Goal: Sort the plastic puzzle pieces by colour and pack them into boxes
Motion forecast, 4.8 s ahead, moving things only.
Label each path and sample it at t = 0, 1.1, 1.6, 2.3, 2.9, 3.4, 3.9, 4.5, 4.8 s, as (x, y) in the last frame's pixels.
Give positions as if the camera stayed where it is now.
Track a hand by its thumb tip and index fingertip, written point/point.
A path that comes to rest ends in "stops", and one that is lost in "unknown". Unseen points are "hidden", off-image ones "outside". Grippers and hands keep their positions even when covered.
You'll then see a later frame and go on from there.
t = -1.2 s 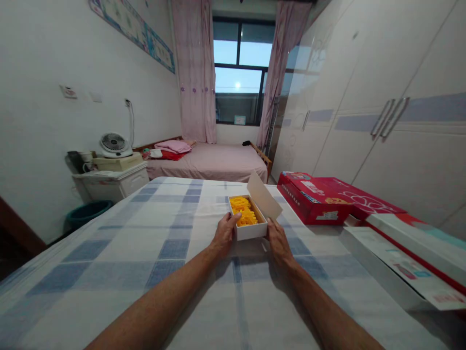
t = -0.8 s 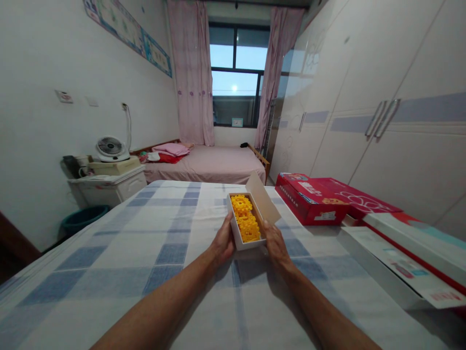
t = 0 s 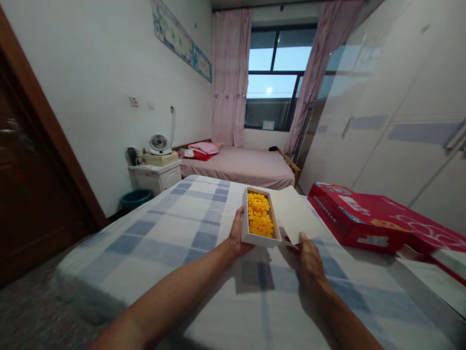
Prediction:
small white box: (260, 219) (194, 209) (199, 197) (232, 221) (248, 238) (248, 238) (245, 238) (237, 208) (227, 191)
white printed card lid: (295, 216) (281, 221) (280, 220) (274, 219) (255, 228) (252, 226) (253, 227) (241, 202) (230, 187)
yellow puzzle pieces: (259, 215) (196, 228) (189, 226) stops
left hand: (247, 205)/(264, 207) (194, 201)/(188, 197) (200, 200)/(188, 183) (220, 203)/(233, 209) (215, 212)/(217, 208) unknown
right hand: (300, 232)/(292, 239) (289, 236)/(287, 250) (288, 242)/(285, 252) (284, 233)/(279, 241) (261, 252)/(258, 232) (258, 256)/(257, 232) (259, 260)/(255, 234) (240, 224)/(240, 208) (228, 206)/(230, 190)

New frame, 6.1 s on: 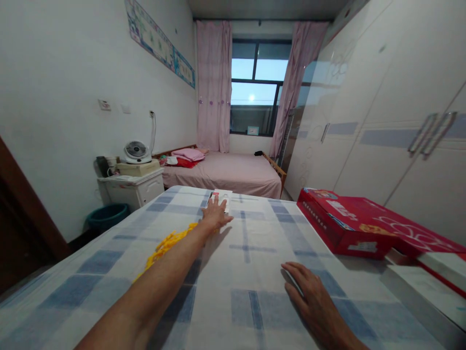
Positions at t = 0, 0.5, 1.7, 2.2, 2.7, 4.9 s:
white printed card lid: (219, 200) (211, 195) stops
long white box: (426, 309) (426, 309) (459, 339) (376, 327) (310, 310) hidden
long white card lid: (433, 292) (433, 292) (459, 313) (393, 306) (311, 229) (239, 223)
purple puzzle pieces: hidden hidden hidden (369, 307) (309, 301) hidden
left hand: (231, 218)/(225, 203) (221, 208)/(216, 196) (252, 278)/(257, 269) (251, 280)/(256, 271) (250, 272)/(255, 264) unknown
right hand: (288, 284)/(281, 267) (289, 285)/(280, 269) outside outside/(387, 321) (327, 249)/(331, 279) (235, 262)/(235, 250)

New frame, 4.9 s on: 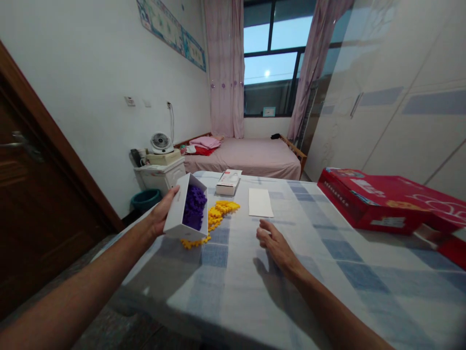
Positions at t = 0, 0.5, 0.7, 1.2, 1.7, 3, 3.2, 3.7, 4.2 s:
long white box: hidden (188, 206) (195, 201) (203, 198) (194, 178) (273, 195) (268, 195) (250, 195) (250, 186)
purple puzzle pieces: hidden (196, 207) (209, 210) (218, 224) stops
right hand: (259, 228)/(258, 221) (261, 229)/(259, 223) (261, 230)/(259, 223) (260, 232)/(258, 224) (260, 232)/(258, 224) (288, 205)/(284, 207) (282, 200)/(280, 201) (263, 196)/(263, 198) (262, 189)/(262, 189)

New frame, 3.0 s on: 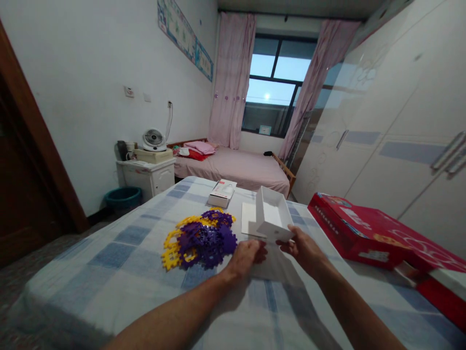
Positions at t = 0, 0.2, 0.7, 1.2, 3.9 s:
long white box: (273, 216) (268, 214) (250, 213) (246, 203) (243, 200)
white and teal box lid: (453, 283) (453, 283) (453, 283) (453, 283) (402, 236)
left hand: (260, 240)/(268, 247) (267, 260)/(275, 262) (264, 265)/(270, 267) stops
right hand: (285, 227)/(280, 229) (278, 221)/(275, 221) (259, 213)/(257, 215) (257, 206)/(257, 205) (445, 313)/(450, 294)

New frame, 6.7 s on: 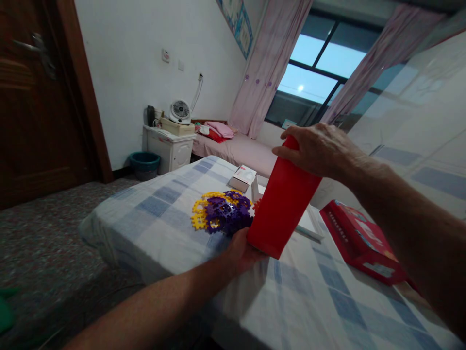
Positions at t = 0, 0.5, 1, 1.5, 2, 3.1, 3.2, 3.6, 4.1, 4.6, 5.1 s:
long red box: (286, 199) (278, 194) (283, 198) (332, 220) (335, 228) (336, 211) (336, 209) (336, 206) (318, 207) (310, 204) (307, 201)
orange puzzle pieces: (257, 205) (235, 206) (230, 220) stops
left hand: (256, 226)/(267, 222) (249, 220)/(262, 216) (261, 227)/(276, 225) (269, 246)/(275, 246) (262, 239)/(268, 237) (264, 225)/(274, 231) (274, 249)/(278, 247) (260, 254)/(265, 259) (273, 260)/(281, 263) (281, 247)/(292, 242) (282, 247)/(291, 246)
right hand: (272, 148)/(284, 139) (265, 143)/(276, 134) (273, 150)/(286, 138) (377, 231)/(368, 182) (401, 263)/(392, 263) unknown

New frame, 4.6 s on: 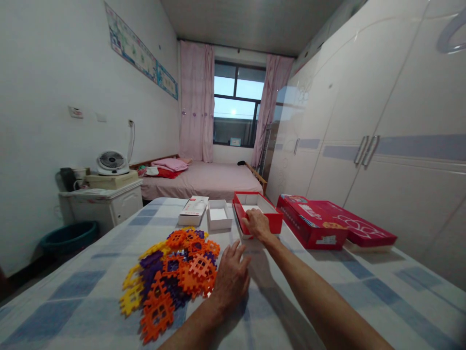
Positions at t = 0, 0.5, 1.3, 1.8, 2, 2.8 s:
red printed carton: (310, 222) (310, 222) (309, 221) (311, 233) (333, 269) (357, 309)
left hand: (243, 272)/(252, 260) (243, 271)/(252, 264) (244, 271)/(251, 267) (244, 273)/(251, 268) (249, 277)/(258, 270) (302, 303)/(327, 295)
right hand: (243, 217)/(246, 218) (286, 216)/(288, 209) (307, 227)/(311, 223) (323, 244)/(328, 248) (344, 300)/(351, 309) (343, 337)/(327, 316)

